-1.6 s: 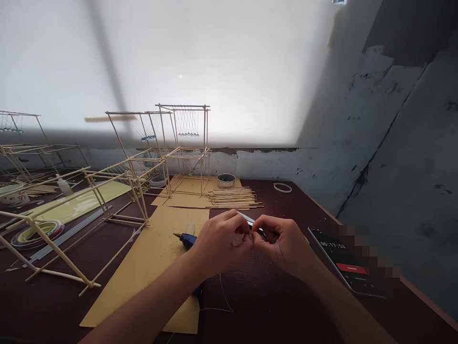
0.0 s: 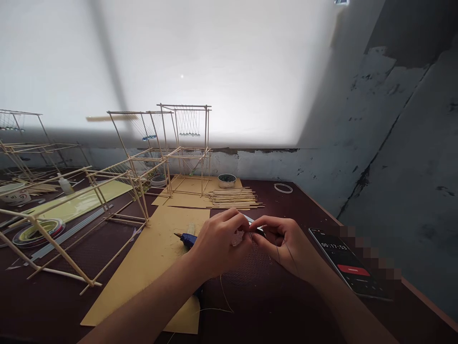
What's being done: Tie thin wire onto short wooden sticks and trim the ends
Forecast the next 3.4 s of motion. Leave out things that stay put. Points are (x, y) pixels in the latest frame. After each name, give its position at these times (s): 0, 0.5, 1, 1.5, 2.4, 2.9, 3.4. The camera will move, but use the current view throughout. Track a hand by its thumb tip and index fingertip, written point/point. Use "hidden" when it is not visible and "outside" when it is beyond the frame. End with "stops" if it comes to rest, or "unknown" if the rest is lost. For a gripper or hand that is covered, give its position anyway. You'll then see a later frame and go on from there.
thin wire: (250, 237) (253, 239) (251, 235) (249, 235) (249, 235) (248, 235) (240, 226)
left hand: (246, 235)/(247, 235) (244, 234)/(244, 235) (243, 230)/(244, 232) (241, 228)/(243, 228) (239, 225)/(239, 226) (240, 226)/(242, 228) (233, 217)/(233, 222)
right hand: (253, 235)/(251, 234) (260, 234)/(263, 239) (255, 226)/(255, 231) (257, 228)/(250, 227) (250, 229)/(247, 226) (249, 233)/(251, 231) (306, 228)/(312, 236)

